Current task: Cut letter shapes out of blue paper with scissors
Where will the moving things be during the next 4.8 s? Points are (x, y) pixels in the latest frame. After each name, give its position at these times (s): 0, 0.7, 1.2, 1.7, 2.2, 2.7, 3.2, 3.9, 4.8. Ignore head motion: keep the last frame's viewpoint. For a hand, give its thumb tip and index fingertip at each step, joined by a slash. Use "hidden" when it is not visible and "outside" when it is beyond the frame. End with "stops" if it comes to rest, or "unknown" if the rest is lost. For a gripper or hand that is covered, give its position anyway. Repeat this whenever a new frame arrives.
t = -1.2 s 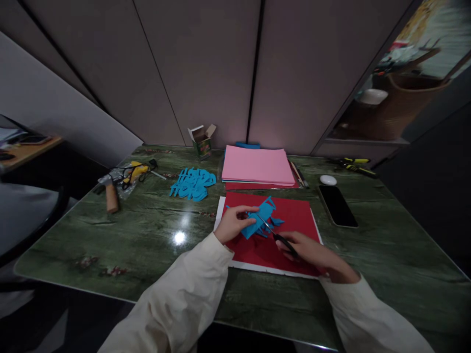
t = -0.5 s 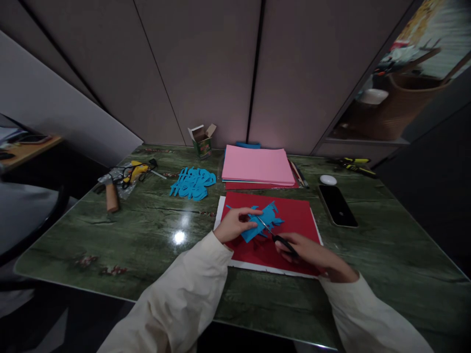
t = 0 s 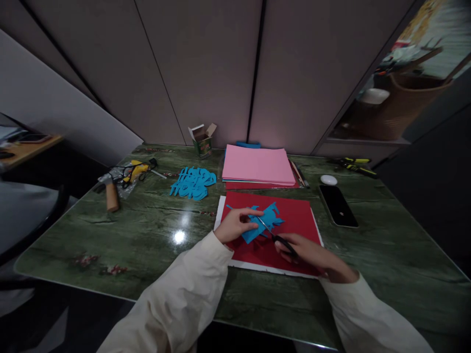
black-handled scissors: (274, 237) (275, 238) (275, 238) (275, 238) (284, 244) (295, 221) (302, 216) (298, 221) (282, 239)
folded blue paper piece: (259, 222) (258, 222) (258, 222) (259, 222) (256, 216) (263, 244) (266, 218) (261, 220) (251, 206)
left hand: (260, 227)/(263, 215) (260, 227)/(263, 214) (260, 227)/(263, 214) (260, 227)/(263, 214) (254, 218)/(257, 207) (264, 246)/(272, 237) (256, 216)/(258, 201) (265, 228)/(266, 225) (253, 209)/(254, 209)
right hand: (274, 242)/(281, 253) (274, 242)/(281, 253) (275, 243)/(281, 254) (275, 243)/(280, 253) (289, 251)/(293, 259) (281, 233)/(283, 220) (285, 223)/(292, 214) (281, 225)/(289, 218) (284, 247)/(281, 255)

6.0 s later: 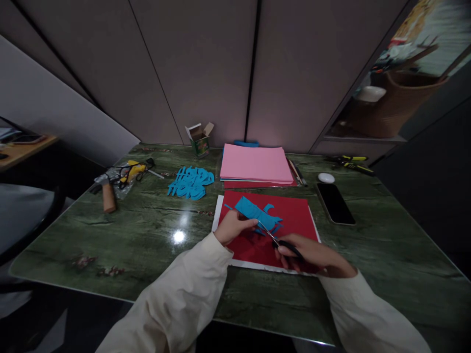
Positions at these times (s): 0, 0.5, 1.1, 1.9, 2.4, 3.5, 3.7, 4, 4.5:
right hand: (277, 250)/(280, 261) (277, 248)/(285, 260) (277, 246)/(284, 257) (277, 244)/(284, 255) (276, 242)/(282, 254) (273, 241)/(280, 253) stops

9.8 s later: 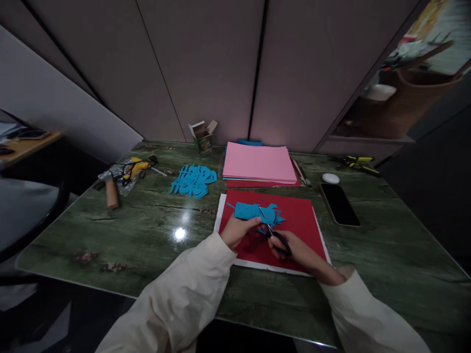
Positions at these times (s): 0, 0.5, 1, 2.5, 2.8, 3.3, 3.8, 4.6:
left hand: (263, 218)/(264, 219) (263, 219)/(265, 217) (263, 218)/(265, 218) (262, 219)/(264, 215) (261, 219)/(264, 216) (250, 206)/(247, 199) (257, 214)/(254, 207) (248, 206)/(243, 201)
right hand: (269, 238)/(273, 251) (270, 237)/(272, 251) (269, 237)/(275, 252) (268, 237)/(277, 253) (268, 237)/(278, 253) (271, 235)/(280, 245) (272, 238)/(280, 245) (278, 243)/(283, 254)

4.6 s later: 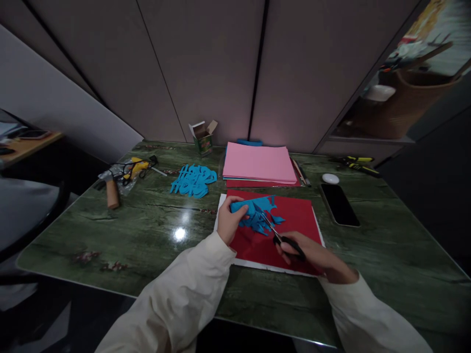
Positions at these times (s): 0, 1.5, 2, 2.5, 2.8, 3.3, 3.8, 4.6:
folded blue paper piece: (252, 206) (261, 219) (261, 219) (260, 219) (261, 218) (257, 210) stops
left hand: (248, 206)/(243, 201) (257, 214)/(255, 216) (257, 213)/(255, 217) (257, 213)/(255, 216) (257, 213)/(255, 216) (250, 207)/(248, 210) (251, 209)/(249, 212) (251, 210)/(249, 215)
right hand: (278, 243)/(283, 254) (268, 237)/(273, 247) (268, 237)/(272, 246) (268, 237)/(273, 247) (268, 237)/(273, 247) (269, 240)/(276, 253) stops

